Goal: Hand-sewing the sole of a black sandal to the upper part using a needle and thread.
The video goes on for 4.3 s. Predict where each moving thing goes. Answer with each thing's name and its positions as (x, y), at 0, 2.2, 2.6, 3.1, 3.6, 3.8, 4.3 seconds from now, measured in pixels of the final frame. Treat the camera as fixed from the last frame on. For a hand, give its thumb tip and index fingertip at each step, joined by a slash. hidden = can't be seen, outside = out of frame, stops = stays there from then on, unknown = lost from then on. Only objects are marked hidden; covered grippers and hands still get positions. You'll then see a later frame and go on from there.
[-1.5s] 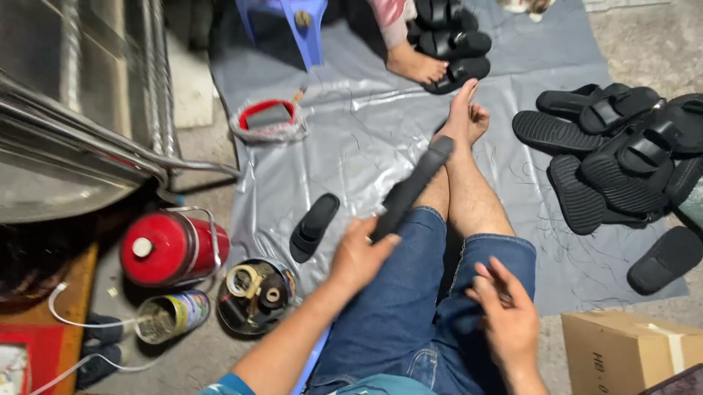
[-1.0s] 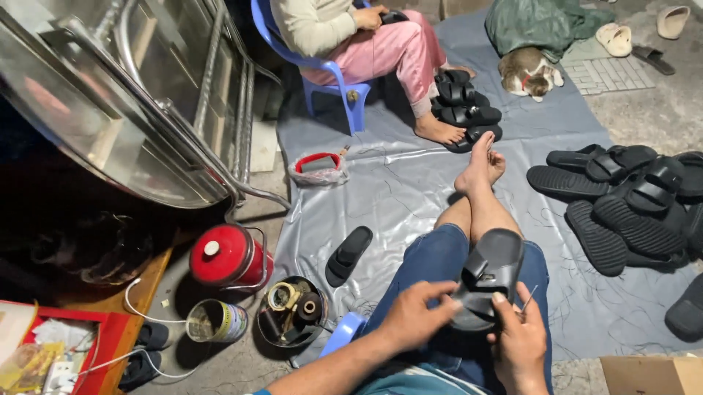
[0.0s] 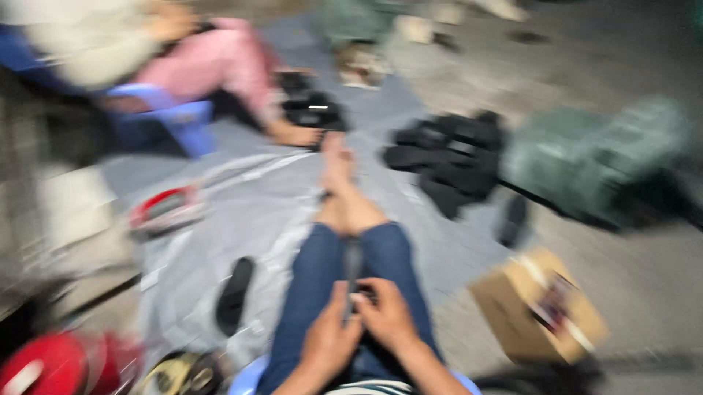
left hand: (361, 316)/(342, 283) (358, 355)/(353, 309) (351, 333)/(352, 296) stops
right hand: (357, 299)/(357, 285) (372, 333)/(370, 297) (391, 318)/(379, 307) (385, 336)/(373, 324) stops

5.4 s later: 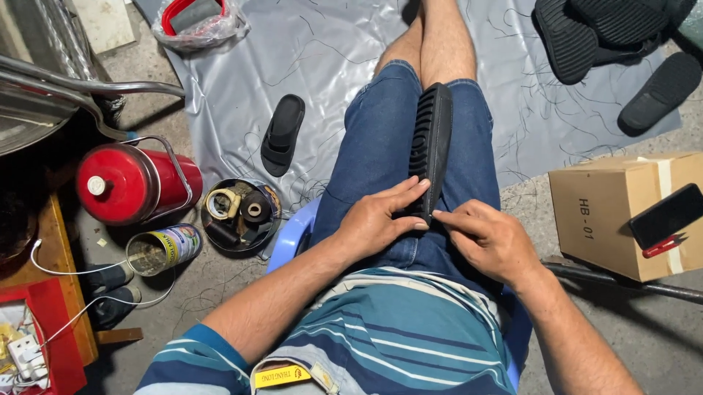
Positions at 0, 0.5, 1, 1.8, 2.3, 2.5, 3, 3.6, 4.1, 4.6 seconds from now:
wooden-handled sewing awl: (436, 218) (435, 218) (451, 227) (488, 248) (444, 220) (468, 227) (527, 244) (585, 261) (545, 244) (498, 224)
left hand: (424, 224)/(426, 180) (419, 223)/(389, 149) (368, 188)/(383, 141) (420, 267)/(421, 269) (384, 202)/(398, 197) (393, 209)/(393, 193) (404, 222)/(408, 202) (233, 123)/(235, 109) outside unknown
right hand: (452, 229)/(437, 216) (432, 221)/(434, 206) (393, 227)/(380, 214) (523, 196)/(496, 195) (446, 233)/(440, 217) (433, 235)/(432, 211) (441, 235)/(428, 214) (568, 265)/(577, 243) (458, 237)/(454, 221) (484, 233)/(481, 226)

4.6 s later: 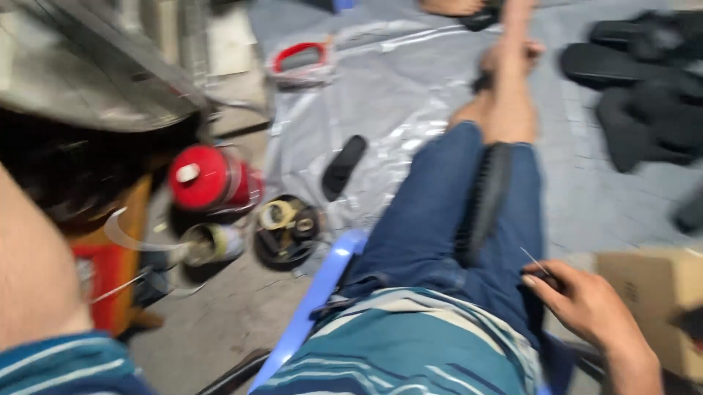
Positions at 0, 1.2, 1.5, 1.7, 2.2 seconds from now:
wooden-handled sewing awl: (546, 275) (531, 105) (556, 114) (601, 187) (507, 206)
right hand: (531, 281)/(528, 276) (519, 119)/(537, 120) (544, 126)/(563, 130) (585, 188)/(598, 191) (478, 205)/(488, 195)

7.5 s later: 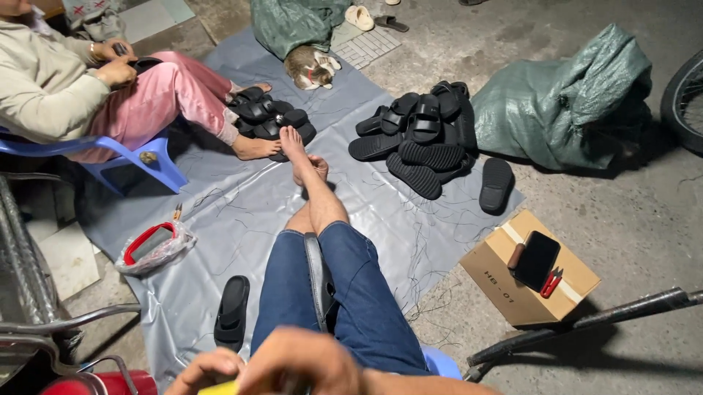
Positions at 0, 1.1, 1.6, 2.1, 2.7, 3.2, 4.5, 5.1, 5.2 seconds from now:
yellow cigarette pack: (220, 388) (310, 342) (303, 340) (311, 342) (314, 339) (322, 349) (320, 332) (322, 351) (324, 350)
small lighter: hidden hidden hidden (415, 251) (419, 235) (423, 220) (353, 331) (387, 291) hidden
left hand: (194, 386)/(231, 370) (301, 344)/(291, 314) (298, 345)/(292, 315) (301, 344)/(295, 311) (311, 349)/(302, 316) (313, 353)/(307, 321) (324, 354)/(315, 314) (318, 357)/(311, 321) (318, 357)/(310, 321)
right hand: outside/(244, 378) (318, 334)/(312, 323) (322, 327)/(318, 316) (388, 245)/(424, 187) (329, 338)/(325, 330) (394, 217)/(434, 151) (331, 327)/(329, 320) (362, 287)/(358, 286) (374, 280)/(369, 279)

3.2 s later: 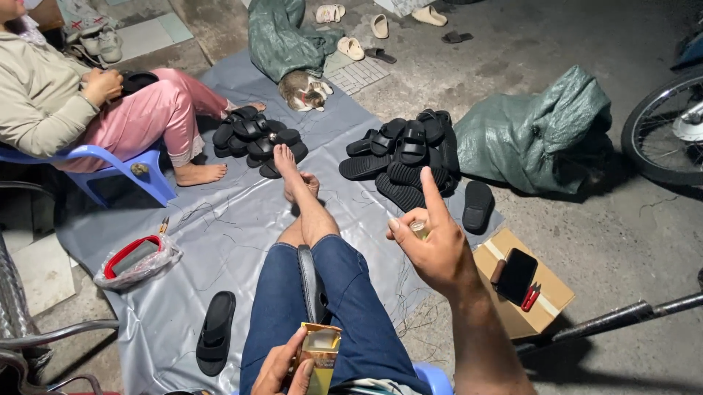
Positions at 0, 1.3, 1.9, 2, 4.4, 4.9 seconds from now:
yellow cigarette pack: (319, 357) (313, 344) (318, 359) (320, 358) hidden (331, 283)
small lighter: (418, 229) (349, 338) (382, 297) hidden hidden hidden
right hand: (392, 225)/(428, 168) (328, 334)/(326, 328) (359, 294)/(356, 294) (371, 288)/(365, 286) unknown

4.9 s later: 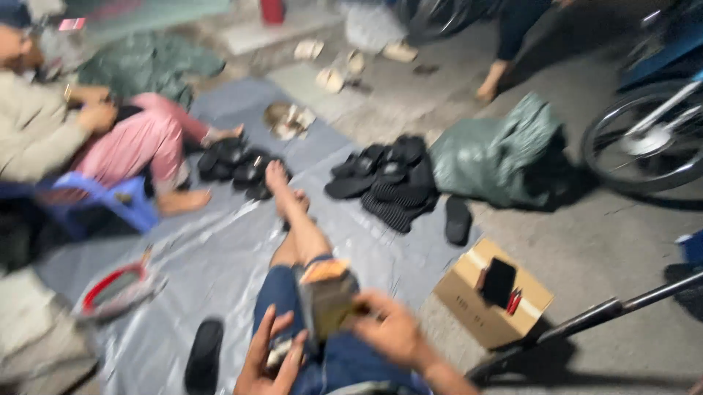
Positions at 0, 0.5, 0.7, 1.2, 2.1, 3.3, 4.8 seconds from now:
yellow cigarette pack: (327, 296) (382, 271) (381, 271) (388, 264) (370, 311) (284, 362) (290, 358)
left hand: (300, 353)/(273, 314) (317, 380)/(324, 359) (316, 381)/(324, 361) (331, 363)/(336, 336) (350, 321)/(357, 310) (268, 386)/(256, 342) (309, 368)/(283, 308)
right hand: (348, 328)/(345, 311) (394, 292)/(396, 276) (400, 291)/(400, 270) (402, 289)/(403, 265) (394, 298)/(384, 295) (304, 350)/(299, 332) outside/(300, 343)

